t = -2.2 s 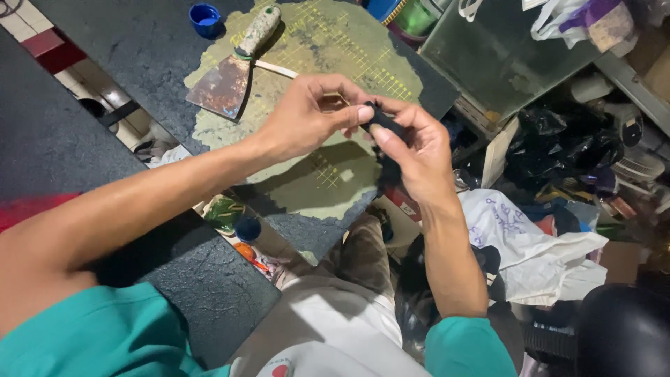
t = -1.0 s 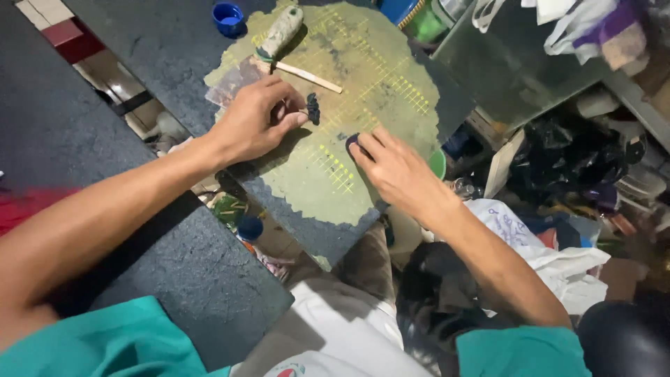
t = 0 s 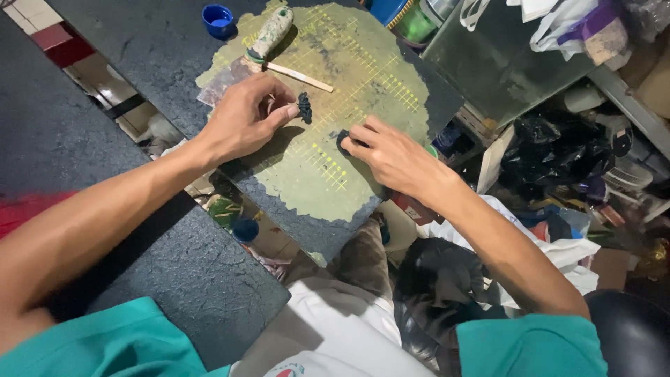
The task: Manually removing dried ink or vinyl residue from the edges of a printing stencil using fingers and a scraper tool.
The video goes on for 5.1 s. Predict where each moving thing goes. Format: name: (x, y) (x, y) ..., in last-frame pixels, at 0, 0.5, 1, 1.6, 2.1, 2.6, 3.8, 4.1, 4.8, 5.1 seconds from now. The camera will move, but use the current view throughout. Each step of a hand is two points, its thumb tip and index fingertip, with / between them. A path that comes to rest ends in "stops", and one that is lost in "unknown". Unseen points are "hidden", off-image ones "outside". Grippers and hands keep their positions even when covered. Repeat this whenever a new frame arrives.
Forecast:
black cloth rag: (344, 139) (330, 133) (452, 174) (402, 194) (388, 198) (389, 197) (379, 99) (344, 110) stops
left hand: (293, 112)/(290, 101) (295, 111)/(290, 108) (370, 200)/(389, 180) (343, 119)/(359, 106) (349, 163)/(360, 154) (361, 175)/(369, 172) (363, 244)/(378, 216) (361, 239)/(370, 227) (346, 211)/(346, 211) (341, 175)/(347, 174)
right hand: (362, 148)/(351, 149) (363, 136)/(340, 142) (465, 173)/(456, 159) (410, 206)/(406, 187) (397, 211)/(390, 196) (391, 204)/(392, 195) (378, 103)/(388, 98) (384, 140)/(391, 130) (354, 227)/(356, 209) (335, 230)/(339, 224)

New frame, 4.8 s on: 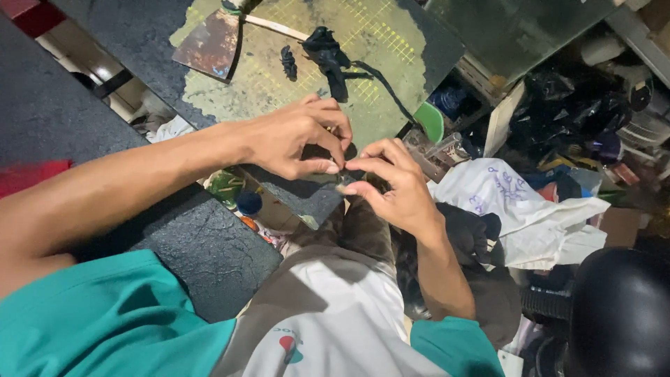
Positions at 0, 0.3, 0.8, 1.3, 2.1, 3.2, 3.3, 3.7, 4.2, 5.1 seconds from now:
left hand: (335, 168)/(336, 168) (327, 127)/(335, 128) (328, 98)/(337, 104) (329, 98)/(339, 102) (323, 79)/(331, 84) (309, 62)/(319, 66) (309, 58)/(319, 66) (281, 14)/(290, 16) outside (285, 71)/(289, 51)
right hand: (343, 183)/(346, 165) (325, 188)/(329, 182) (323, 173)/(322, 178) (319, 175)/(331, 182) (326, 169)/(323, 178) (301, 156)/(303, 169) (284, 159)/(294, 168) (345, 135)/(328, 117) outside/(375, 12) (306, 37)/(332, 38)

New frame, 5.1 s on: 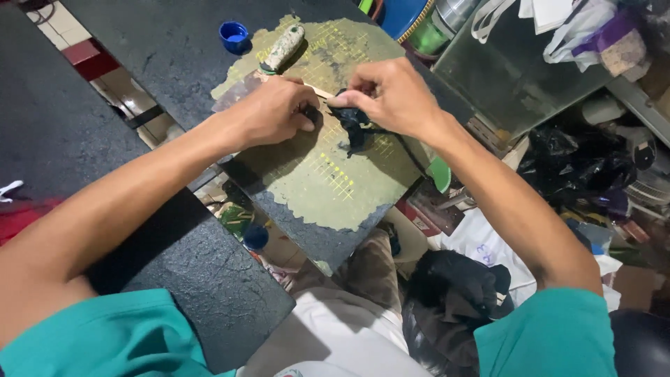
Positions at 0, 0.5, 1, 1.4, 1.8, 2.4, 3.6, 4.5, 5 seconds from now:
small black residue clump: (312, 115) (318, 80) (331, 79) (316, 79) (315, 94) (315, 110) stops
left hand: (309, 126)/(314, 109) (320, 86)/(332, 82) (323, 77)/(340, 65) (314, 90)/(324, 68) (322, 110)/(327, 106) (297, 65)/(302, 67) (316, 108)/(316, 102) (313, 113)/(314, 103) (314, 111)/(311, 108)
right hand: (332, 102)/(354, 103) (321, 89)/(323, 81) (335, 76)/(327, 64) (345, 80)/(338, 53) (417, 59)/(415, 40) (414, 189)/(423, 162) (417, 181)/(431, 155) (419, 180)/(434, 156) (427, 181)/(451, 150)

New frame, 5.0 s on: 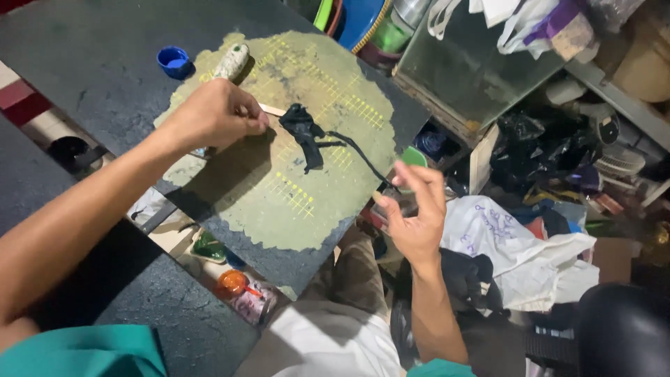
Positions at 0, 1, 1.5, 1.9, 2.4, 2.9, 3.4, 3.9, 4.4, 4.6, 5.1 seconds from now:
rusty scraper with paint-crusted handle: (222, 78) (225, 51) (425, 161) (408, 156) (409, 140) (404, 125) (401, 139) (402, 142) (399, 140) (399, 138) (402, 134)
left hand: (263, 131)/(262, 128) (206, 63)/(195, 64) (390, 152)/(425, 162) (389, 180)/(405, 189) (382, 162)/(387, 163) (386, 157)/(396, 151) (378, 167)/(396, 153) (373, 169)/(396, 157) (371, 165)/(396, 155) stops
right hand: (379, 194)/(399, 161) (483, 209)/(478, 191) (416, 168)/(414, 141) (410, 176)/(406, 162) (413, 167)/(407, 155) (409, 161)/(403, 148) (410, 169)/(407, 156) (416, 171)/(405, 156) (412, 171)/(403, 155) stops

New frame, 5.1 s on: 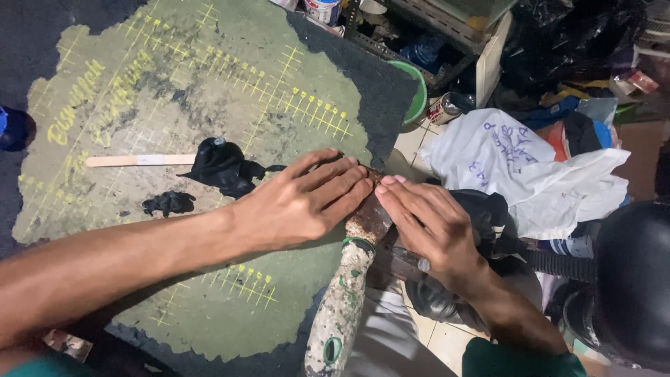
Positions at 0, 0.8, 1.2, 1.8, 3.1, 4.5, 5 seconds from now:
rusty scraper with paint-crusted handle: (358, 246) (355, 238) (352, 238) (352, 235) (359, 231) stops
left hand: (341, 198)/(366, 186) (339, 200)/(371, 185) (345, 190)/(367, 184) (356, 194)/(374, 187) stops
right hand: (395, 198)/(377, 191) (408, 200)/(381, 190) (399, 196)/(382, 192) (388, 214)/(389, 198) (413, 191)/(393, 192) (406, 202)/(393, 194) (405, 200)/(393, 188)

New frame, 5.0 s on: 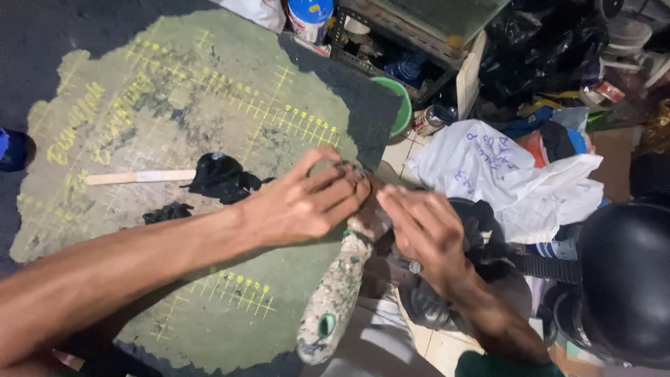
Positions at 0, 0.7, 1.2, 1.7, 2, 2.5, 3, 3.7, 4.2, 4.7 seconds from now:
rusty scraper with paint-crusted handle: (357, 238) (358, 236) (357, 233) (359, 231) (358, 233) (355, 230) (358, 228) (354, 222) (356, 221) (365, 229)
left hand: (350, 200)/(361, 193) (354, 193)/(361, 187) (353, 189)/(361, 185) (349, 188)/(360, 183) (351, 193)/(363, 187) (352, 189)/(359, 185) (350, 192)/(361, 186) (351, 184)/(358, 178) (351, 183)/(359, 176) (354, 192)/(367, 184)
right hand: (396, 208)/(384, 197) (391, 203)/(380, 190) (388, 201)/(378, 189) (390, 199)/(380, 186) (390, 205)/(380, 190) (393, 205)/(378, 187) (393, 199)/(377, 183) (390, 193)/(370, 177) (390, 188)/(371, 176) (402, 199)/(382, 181)

